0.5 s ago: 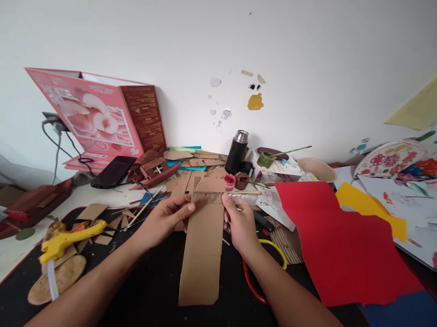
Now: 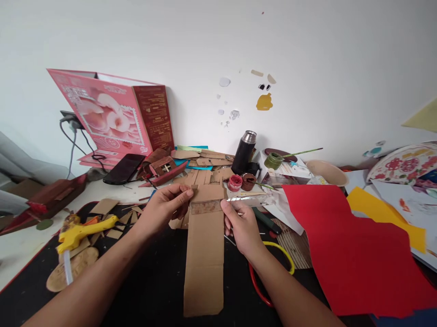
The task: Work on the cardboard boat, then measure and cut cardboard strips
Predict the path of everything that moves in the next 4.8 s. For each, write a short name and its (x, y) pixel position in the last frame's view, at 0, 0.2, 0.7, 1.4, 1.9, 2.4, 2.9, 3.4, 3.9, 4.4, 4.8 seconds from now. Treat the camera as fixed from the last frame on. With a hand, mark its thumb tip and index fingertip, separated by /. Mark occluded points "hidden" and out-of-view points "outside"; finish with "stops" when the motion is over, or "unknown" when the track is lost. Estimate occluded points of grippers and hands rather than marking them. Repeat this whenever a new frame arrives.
long brown cardboard strip: (206, 247) (204, 252) (199, 246) (196, 252) (199, 237) (211, 219) (172, 167) (176, 175) (181, 180) (163, 191) (188, 209)
clear plastic ruler: (229, 204) (228, 206) (225, 206) (222, 209) (237, 200) (248, 194) (246, 195) stops
thin red pen: hidden hidden hidden hidden hidden hidden (237, 201) (232, 202) (229, 204) (228, 206) (231, 205)
right hand: (223, 199)/(227, 220) (222, 201)/(228, 225) (217, 204)/(223, 222) (213, 208)/(221, 226) (229, 194)/(233, 218) (243, 185)/(244, 207) (245, 186)/(244, 206) (241, 188)/(238, 218) (238, 188)/(239, 220) (235, 192)/(240, 224) (240, 189)/(243, 218)

